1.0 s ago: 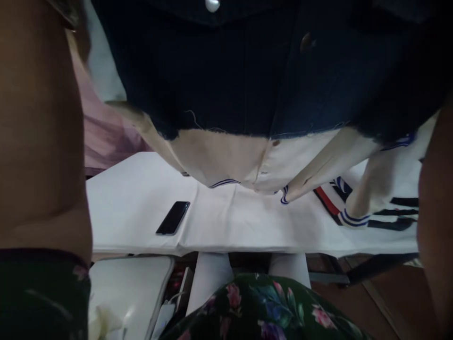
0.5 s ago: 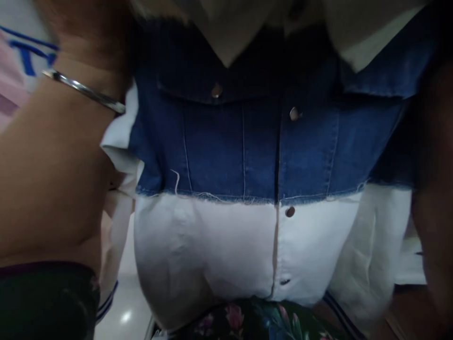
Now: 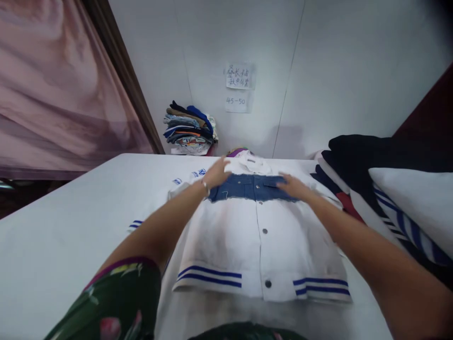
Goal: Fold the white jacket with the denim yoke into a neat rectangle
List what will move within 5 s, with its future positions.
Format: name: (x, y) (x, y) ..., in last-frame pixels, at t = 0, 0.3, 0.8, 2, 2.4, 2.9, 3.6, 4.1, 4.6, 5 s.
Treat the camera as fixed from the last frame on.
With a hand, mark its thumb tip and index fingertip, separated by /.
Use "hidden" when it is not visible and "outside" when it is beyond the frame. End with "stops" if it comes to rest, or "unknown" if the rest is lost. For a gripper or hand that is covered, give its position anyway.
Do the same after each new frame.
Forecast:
white jacket with denim yoke: (256, 222) (256, 223) (259, 227) (258, 236) (257, 241) (248, 235) (258, 240) (259, 242) (241, 232) (238, 229)
left hand: (230, 172)/(230, 161) (210, 226)/(208, 215) (196, 233)/(196, 228) (207, 252)/(207, 241) (246, 234)/(247, 228) (270, 261)/(260, 242) (224, 187)/(229, 182) (244, 99)/(251, 93) (229, 111)/(231, 108) (225, 118)/(228, 113)
right hand: (279, 183)/(278, 172) (294, 232)/(291, 223) unknown

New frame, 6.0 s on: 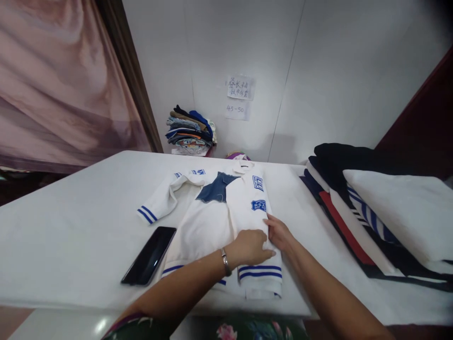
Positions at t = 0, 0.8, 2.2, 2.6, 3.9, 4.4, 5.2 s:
left hand: (275, 255)/(266, 245) (263, 255)/(263, 253) (236, 182)/(236, 184) (215, 178)/(217, 179) unknown
right hand: (262, 220)/(259, 213) (262, 196)/(269, 191) (255, 183)/(254, 182) (253, 187)/(254, 184) (234, 156)/(228, 155) (232, 132)/(229, 130) (242, 104)/(230, 110)

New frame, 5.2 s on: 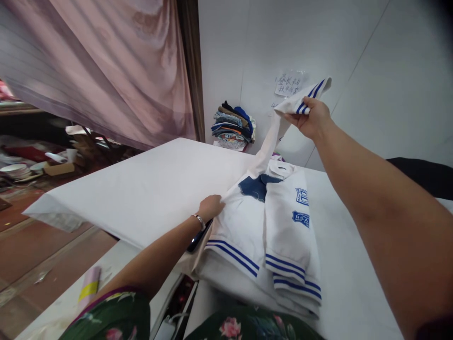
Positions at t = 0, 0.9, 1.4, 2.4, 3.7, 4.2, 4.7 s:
white jacket with denim yoke: (265, 222) (284, 222) (285, 219) (282, 223) (273, 222) (238, 227) (236, 227)
left hand: (226, 206)/(223, 206) (290, 240)/(282, 234) (257, 202)/(268, 215) (259, 232)/(264, 242) (248, 253)/(235, 230) (184, 244)/(185, 215) (183, 236)/(187, 206)
right hand: (304, 99)/(289, 106) (378, 112)/(377, 104) (273, 251)/(262, 249) (307, 253)/(302, 253) (275, 261)/(267, 255) (302, 204)/(299, 205) (312, 199)/(314, 194)

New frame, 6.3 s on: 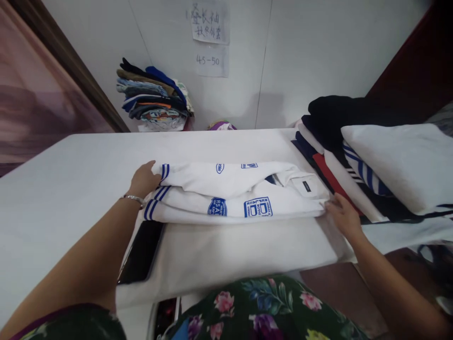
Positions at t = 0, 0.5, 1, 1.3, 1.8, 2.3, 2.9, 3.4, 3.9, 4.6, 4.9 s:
left hand: (163, 174)/(155, 164) (167, 207)/(180, 197) (161, 212)/(172, 202) (177, 175)/(180, 171) (191, 168)/(195, 163) (181, 180)/(185, 177) (191, 171)/(192, 165) (197, 168)/(200, 159) (224, 193)/(223, 181) stops
right hand: (324, 204)/(327, 195) (295, 217)/(287, 210) (300, 217)/(290, 210) (298, 177)/(290, 171) (278, 168)/(276, 166) (282, 175)/(279, 177) (276, 171)/(279, 169) (278, 168)/(278, 160) (253, 196)/(250, 183) (278, 179)/(278, 179) (283, 176)/(285, 171)

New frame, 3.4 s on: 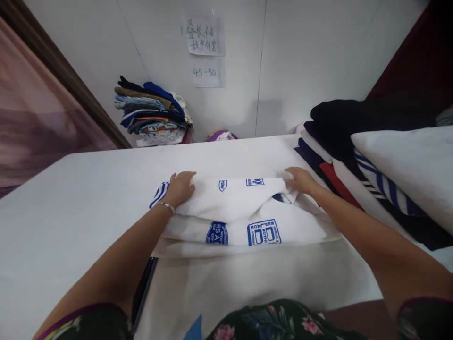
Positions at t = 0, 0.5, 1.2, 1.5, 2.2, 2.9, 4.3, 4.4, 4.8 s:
left hand: (195, 185)/(198, 175) (224, 212)/(224, 198) (223, 212)/(224, 198) (223, 212)/(224, 199) (225, 216)/(224, 201) (179, 210)/(171, 199) (213, 221)/(216, 212) (213, 221)/(216, 210) (216, 220)/(215, 206)
right hand: (283, 180)/(282, 171) (257, 216)/(253, 199) (284, 194)/(284, 193) (290, 190)/(291, 183) (249, 212)/(248, 197) (252, 213)/(250, 198) (307, 240)/(302, 217) (294, 235)/(289, 211) (256, 219)/(255, 204)

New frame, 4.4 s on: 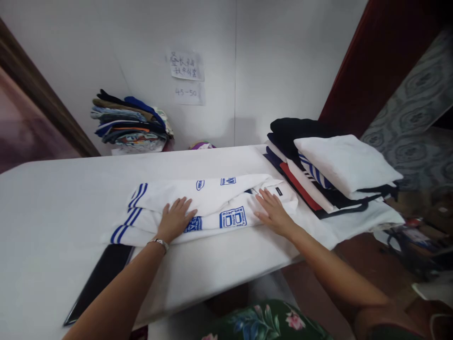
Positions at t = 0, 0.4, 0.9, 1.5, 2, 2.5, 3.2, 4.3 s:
white jacket with denim yoke: (211, 205) (216, 207) (222, 206) (220, 206) (217, 208) (222, 204) (223, 205) (218, 206)
left hand: (190, 214)/(193, 206) (193, 212)/(193, 202) (192, 211)/(190, 208) (149, 216)/(156, 213) unknown
right hand: (255, 213)/(252, 196) (228, 208)/(228, 197) (233, 210)/(231, 200) (233, 210)/(231, 199) (211, 207)/(209, 196) (202, 225)/(198, 214) (200, 226)/(197, 214) (204, 225)/(202, 212)

